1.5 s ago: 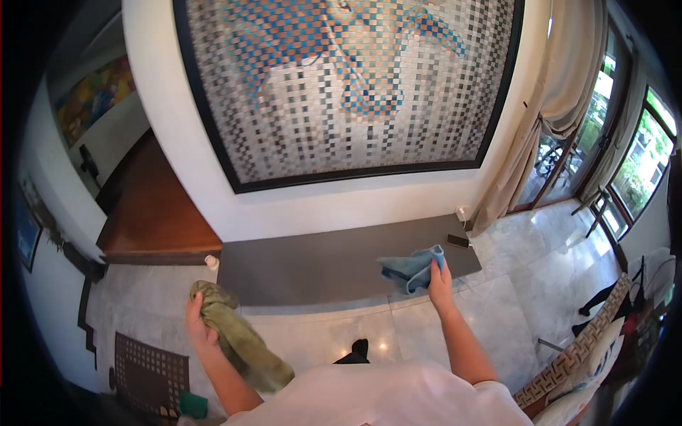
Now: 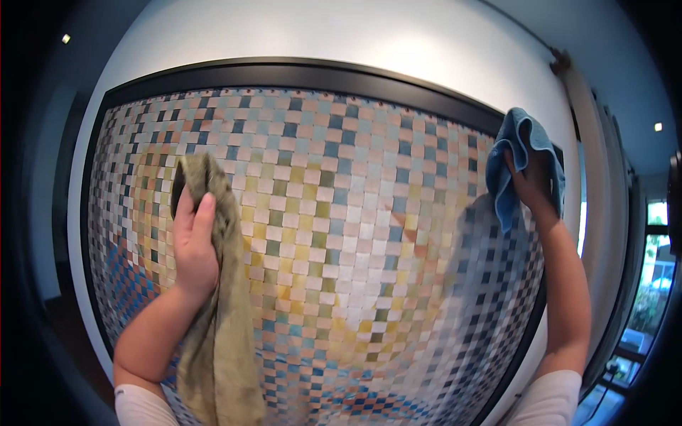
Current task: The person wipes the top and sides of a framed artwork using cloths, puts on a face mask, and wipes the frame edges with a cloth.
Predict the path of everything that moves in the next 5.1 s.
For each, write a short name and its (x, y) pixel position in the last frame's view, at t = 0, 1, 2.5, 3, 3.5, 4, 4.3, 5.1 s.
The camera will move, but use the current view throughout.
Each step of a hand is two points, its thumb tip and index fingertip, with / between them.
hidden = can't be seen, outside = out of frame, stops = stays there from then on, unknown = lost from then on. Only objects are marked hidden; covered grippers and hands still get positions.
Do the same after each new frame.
olive green cloth: (222, 298) (226, 233) (196, 230) (85, 225) (68, 262) (80, 269) (66, 263) (69, 251)
blue cloth: (520, 165) (554, 152) (441, 90) (386, 77) (395, 75) (392, 74) (280, 62) (119, 92)
left hand: (206, 201)/(210, 172) (266, 99)/(267, 74) (190, 113)/(183, 72) (90, 149)/(98, 131) (75, 175)/(66, 190) (87, 205)/(81, 215) (86, 207)/(79, 213) (88, 191)/(84, 177)
right hand: (507, 154)/(518, 131) (544, 128)/(547, 144) (417, 72)/(427, 77) (355, 57)/(372, 61) (364, 56)/(383, 60) (365, 55)/(382, 58) (253, 52)/(269, 55) (107, 90)/(113, 83)

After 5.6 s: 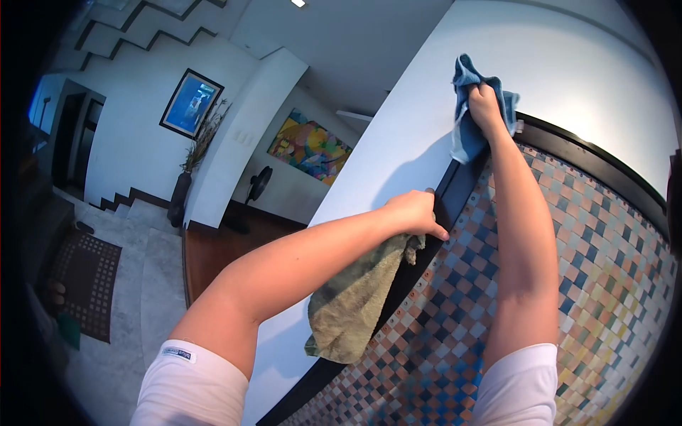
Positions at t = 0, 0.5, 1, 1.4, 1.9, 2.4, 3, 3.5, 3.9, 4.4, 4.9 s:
olive green cloth: (355, 298) (353, 299) (323, 257) (293, 253) (370, 311) (360, 311) (369, 305) (351, 299) (331, 287) (443, 396) (409, 383)
blue cloth: (475, 109) (415, 145) (389, 168) (415, 171) (490, 136) (476, 142) (515, 158) (650, 244) hidden hidden hidden
left hand: (443, 240)/(424, 205) (444, 216)/(417, 191) (359, 119)/(357, 141) (370, 151)/(350, 172) (457, 229)/(424, 207) (452, 225)/(423, 204) (454, 226)/(425, 203) (426, 208)/(406, 187) (386, 185)/(376, 173) (520, 306)/(524, 257) (492, 285)/(478, 253)
right hand: (468, 80)/(466, 88) (440, 113)/(424, 112) (408, 127)/(391, 138) (428, 123)/(423, 130) (503, 98)/(499, 76) (474, 104)/(478, 100) (538, 120)/(538, 121) (670, 213)/(670, 212) unknown

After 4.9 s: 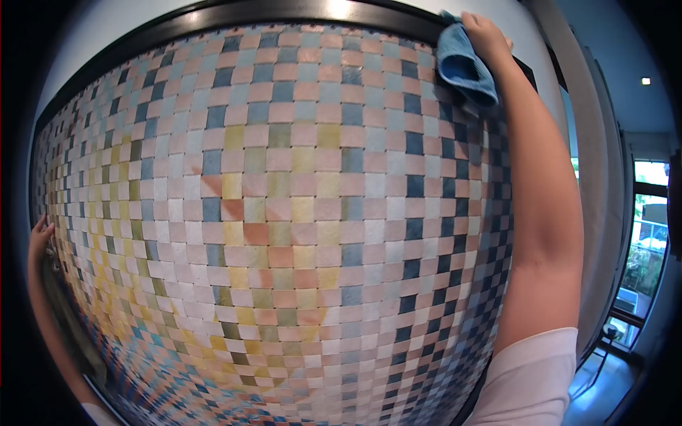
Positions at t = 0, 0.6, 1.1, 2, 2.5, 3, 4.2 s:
blue cloth: (465, 66) (532, 91) (480, 263) hidden hidden hidden hidden
right hand: (465, 21)/(464, 22) (545, 81)/(542, 85) unknown

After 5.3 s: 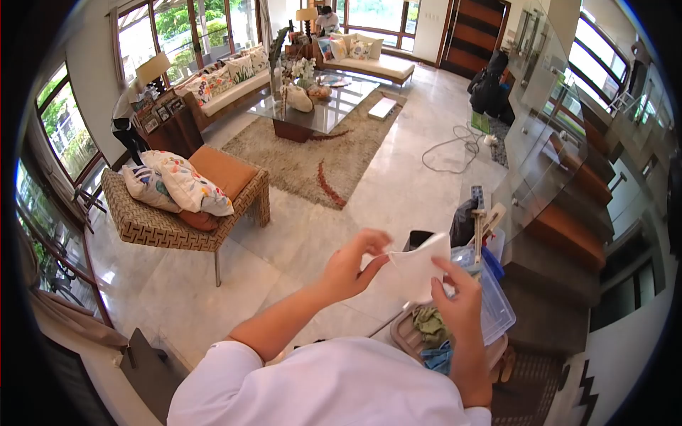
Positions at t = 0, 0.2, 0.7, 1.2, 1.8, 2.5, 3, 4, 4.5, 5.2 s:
white face mask: (413, 271) (419, 254) (433, 296) (444, 363) (462, 319) (403, 411) outside outside outside (482, 366)
left hand: (383, 259)/(387, 254) (374, 271)/(390, 256) (310, 319)/(292, 322) outside (212, 345)/(239, 348) (118, 382)/(109, 390) unknown
right hand: (435, 280)/(435, 263) (433, 276)/(426, 243) (476, 319)/(478, 298) (447, 410)/(480, 415) (470, 344)/(493, 335) unknown

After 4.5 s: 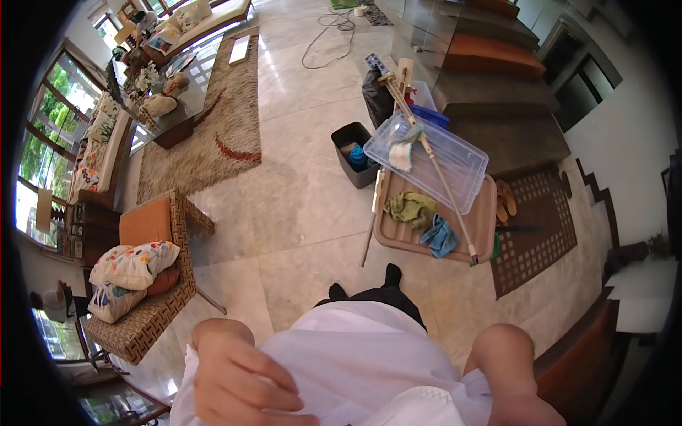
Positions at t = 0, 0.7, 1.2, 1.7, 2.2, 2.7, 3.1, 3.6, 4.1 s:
blue cloth: (438, 236) (438, 236) (433, 239) (386, 255) outside outside outside outside hidden
left hand: outside (431, 228)/(416, 210) (378, 273)/(364, 270) (379, 315)/(363, 313) outside outside outside outside unknown

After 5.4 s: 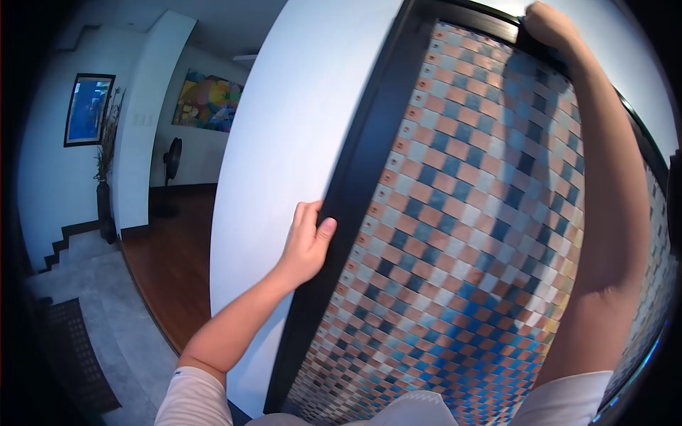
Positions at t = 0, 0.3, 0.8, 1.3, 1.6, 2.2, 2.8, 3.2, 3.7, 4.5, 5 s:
blue cloth: (530, 32) outside (389, 44) (384, 50) (376, 69) (390, 56) (488, 37) (622, 111) (622, 110) hidden hidden
left hand: (332, 220)/(324, 205) (327, 231)/(321, 215) (325, 230)/(322, 219) (310, 224)/(323, 214) (307, 224)/(323, 213) (342, 243)/(321, 210) (447, 245)/(440, 181) (522, 230)/(518, 165) (576, 239)/(565, 176) (589, 227)/(591, 184) (642, 244)/(652, 203)
right hand: (528, 21)/(530, 27) outside (415, 51)/(405, 45) (411, 47)/(401, 44) (390, 84)/(392, 79) (408, 60)/(398, 49) (513, 35)/(513, 34) (631, 120)/(631, 112) (631, 119)/(630, 107) (623, 115)/(615, 104) (663, 180)/(661, 171)

